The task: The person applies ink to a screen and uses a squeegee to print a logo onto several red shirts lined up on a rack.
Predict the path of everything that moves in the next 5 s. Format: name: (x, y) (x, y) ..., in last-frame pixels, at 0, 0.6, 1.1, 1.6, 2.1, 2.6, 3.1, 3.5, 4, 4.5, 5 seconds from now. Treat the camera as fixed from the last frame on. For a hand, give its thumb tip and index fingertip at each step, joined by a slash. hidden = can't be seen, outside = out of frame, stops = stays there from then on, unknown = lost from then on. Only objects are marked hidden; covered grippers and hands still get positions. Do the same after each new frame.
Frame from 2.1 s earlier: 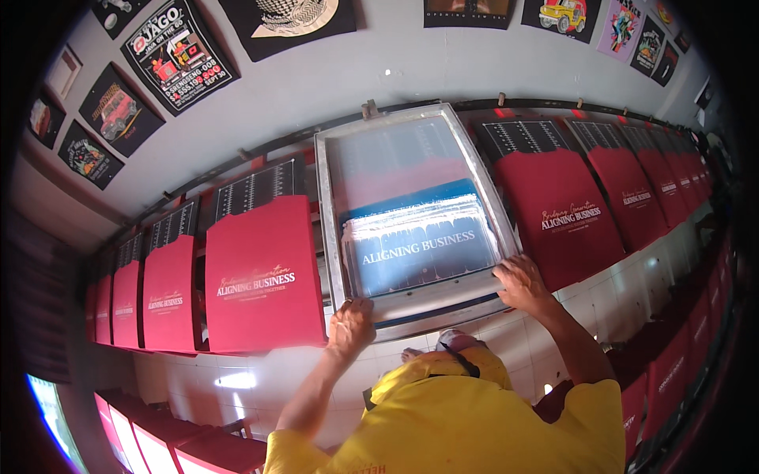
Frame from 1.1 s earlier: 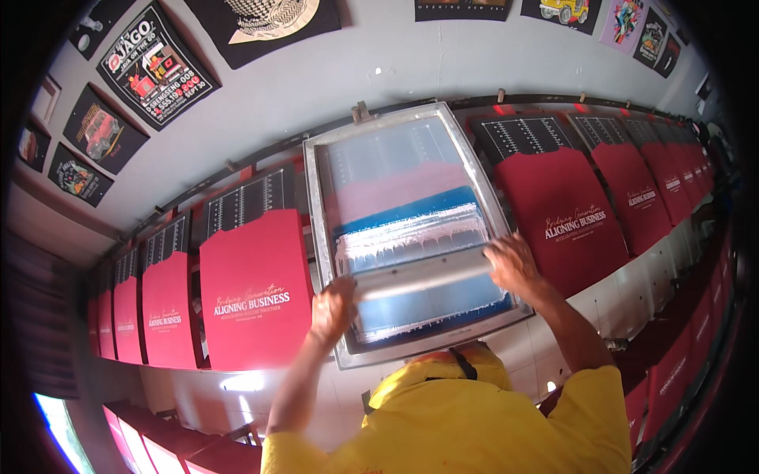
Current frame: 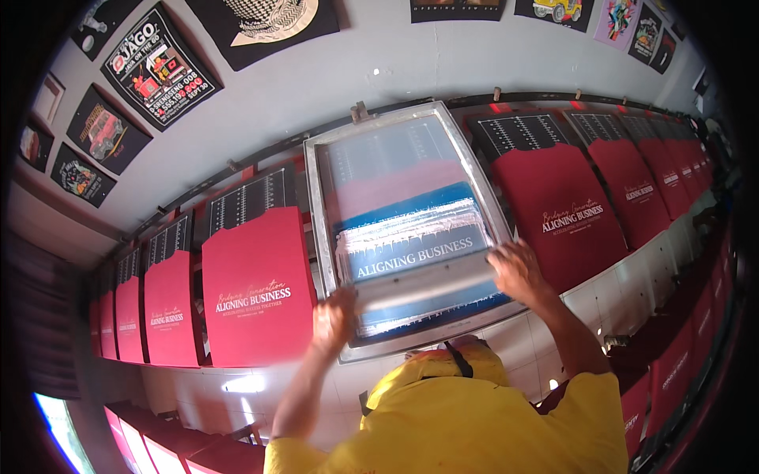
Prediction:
aluminum screen printing frame: (407, 223) (407, 223) (402, 222) (374, 225) (264, 273) (247, 261) (248, 266) (233, 271) (237, 277) (244, 272) (247, 269)
metal squeegee with green blade: (423, 284) (433, 327) (432, 329) (405, 339) (293, 369) (275, 357) (274, 358) (246, 359) (260, 351) (254, 286) (247, 274)
left hand: (346, 304)/(353, 291) (375, 362)/(371, 335) (328, 323)/(330, 328) (294, 332)/(300, 333) (214, 351)/(221, 355) (202, 340)/(210, 342) (206, 340)/(213, 344) (200, 364)/(210, 364) (251, 381)/(270, 388) (263, 376)/(271, 386) (261, 375)/(265, 385)
right hand: (496, 265)/(493, 260) (488, 330)/(498, 297) (516, 257)/(515, 264) (512, 272)/(510, 272) (396, 312)/(402, 312) (366, 302)/(373, 304) (360, 307)/(363, 312) (289, 350)/(291, 331) (278, 362)/(272, 347) (272, 291)/(268, 283) (262, 280)/(268, 267)

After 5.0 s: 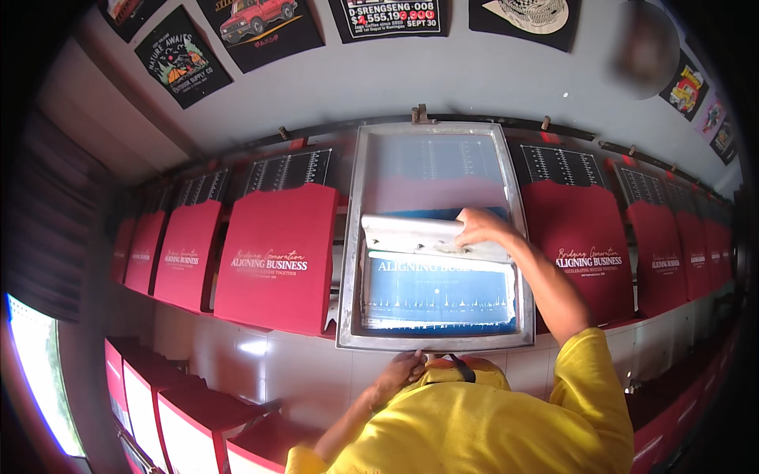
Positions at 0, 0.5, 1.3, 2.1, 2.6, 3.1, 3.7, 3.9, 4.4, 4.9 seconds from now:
metal squeegee with green blade: (434, 236) (435, 320) (434, 301) (436, 249) (436, 336) (435, 273) (438, 293) (435, 329) stops
left hand: (423, 350)/(427, 362) (422, 353)/(431, 366) (364, 300)/(371, 295) (368, 249)/(376, 243) (360, 340)/(372, 324) (367, 282)/(376, 267) (363, 295)/(371, 289) (369, 328)/(378, 317) (376, 347)/(376, 320) (340, 301)/(340, 299)
right hand: (460, 247)/(462, 235) (464, 331)/(463, 320) (503, 309)/(506, 298) (500, 252)/(496, 243) (503, 334)/(500, 326) (499, 278)/(498, 273) (510, 299)/(508, 290) (500, 331)/(499, 321) (497, 333)/(510, 314) (535, 288)/(535, 283)

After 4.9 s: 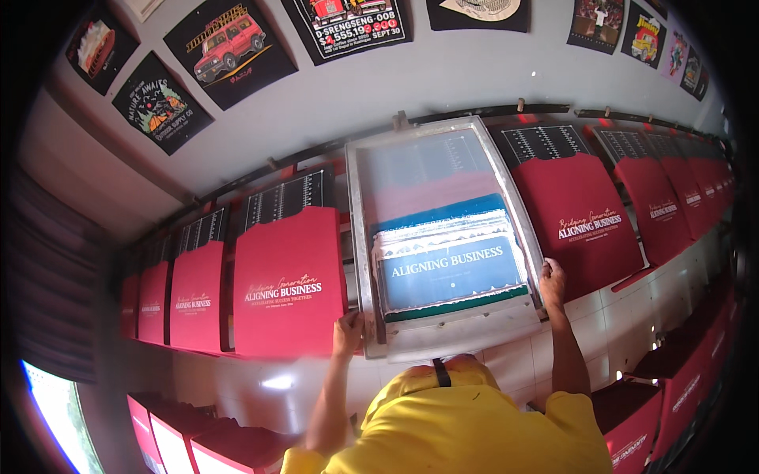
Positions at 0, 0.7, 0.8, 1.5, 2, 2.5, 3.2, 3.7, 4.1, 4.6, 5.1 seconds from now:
aluminum screen printing frame: (439, 229) (387, 231) (374, 237) (286, 260) stops
metal squeegee with green blade: (463, 326) (416, 345) (402, 349) (308, 350) (304, 346) (306, 346) (283, 334) (280, 330) (283, 274) (283, 342) (280, 271)
left hand: (360, 315)/(359, 313) (311, 321)/(317, 321) (297, 326)/(303, 325) (233, 325)/(240, 328) (234, 322)/(241, 324) (236, 323)/(238, 322) (242, 342)/(246, 332) (248, 335)/(245, 326) (241, 288)/(243, 279) (244, 348)/(245, 334) (240, 281)/(244, 280)
right hand: (546, 263)/(545, 259) (525, 273)/(525, 273) (510, 276)/(510, 276) (395, 295)/(401, 301) (388, 296)/(393, 299) (389, 297)/(397, 296) (339, 342)/(335, 330) (332, 328)/(328, 322) (336, 274)/(332, 265) (338, 346)/(331, 337) (334, 269)/(328, 257)

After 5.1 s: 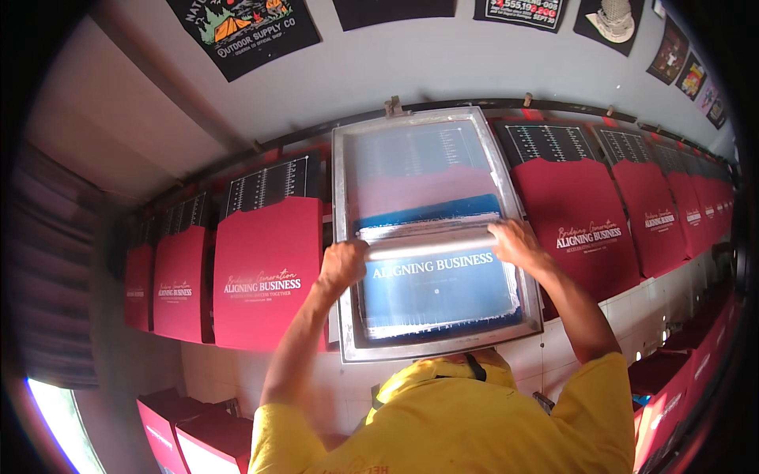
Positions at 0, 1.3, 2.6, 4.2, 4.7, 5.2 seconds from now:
aluminum screen printing frame: (431, 230) (432, 227) (433, 227) (362, 224) (358, 223) (350, 223)
metal squeegee with green blade: (427, 242) (436, 335) (431, 337) (381, 322) (383, 317) (369, 320)
left hand: (356, 255)/(361, 254) (341, 328)/(335, 321) (327, 323)/(333, 333) (286, 308)/(292, 313) (293, 310)/(299, 312) (280, 306)/(286, 309)
right hand: (497, 241)/(492, 228) (521, 287)/(529, 276) (513, 287)/(520, 280) (477, 269)/(477, 262) (474, 265)/(474, 257) (464, 269)/(464, 262)

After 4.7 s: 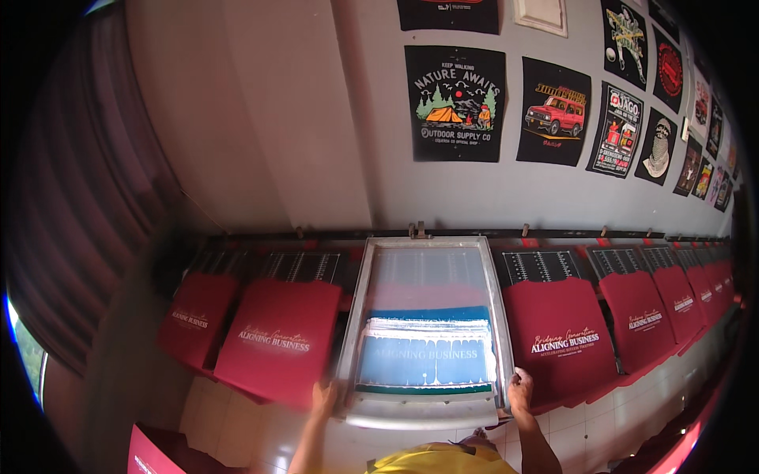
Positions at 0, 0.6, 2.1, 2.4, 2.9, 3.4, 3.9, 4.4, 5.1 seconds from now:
metal squeegee with green blade: (423, 409) (409, 408) (407, 402) (407, 397) (422, 346) (416, 324) (410, 393) (404, 385) (408, 401)
left hand: (335, 379)/(339, 384) (324, 372)/(326, 376) (360, 426)/(370, 429) (395, 425)/(406, 431) (401, 417)/(406, 429) (401, 420)/(403, 431) (400, 419)/(403, 430) (355, 389)/(362, 377) (360, 396)/(356, 384)
right hand: (516, 376)/(516, 370) (506, 378)/(507, 373) (421, 427)/(417, 401) (429, 407)/(423, 388) (440, 356)/(438, 347) (438, 336)/(440, 325) (437, 407)/(434, 394) (441, 399)/(434, 376) (473, 405)/(471, 398)

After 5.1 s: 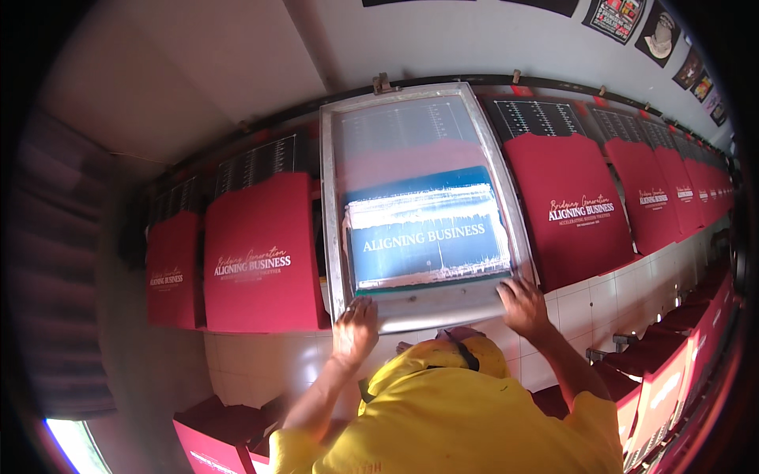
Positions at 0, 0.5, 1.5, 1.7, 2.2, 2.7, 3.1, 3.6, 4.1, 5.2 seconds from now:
metal squeegee with green blade: (436, 307) (419, 220) (420, 220) (422, 218) (429, 308) (432, 310) (430, 312) (441, 312) (432, 312) (431, 308)
left hand: (381, 315)/(372, 303) (352, 233)/(355, 230) (354, 232)/(357, 229) (353, 235)/(353, 232) (366, 332)/(371, 311) (354, 311)/(340, 291) (326, 295)/(330, 300) (330, 293)/(334, 298) (314, 295)/(323, 297) (320, 293)/(323, 294)
right hand: (506, 295)/(502, 287) (488, 214)/(482, 208) (491, 216)/(486, 210) (493, 220)/(489, 209) (491, 314)/(496, 292) (516, 274)/(524, 260) (526, 252)/(526, 246) (534, 251)/(533, 251) (529, 253)/(525, 259) (525, 249)/(521, 255)

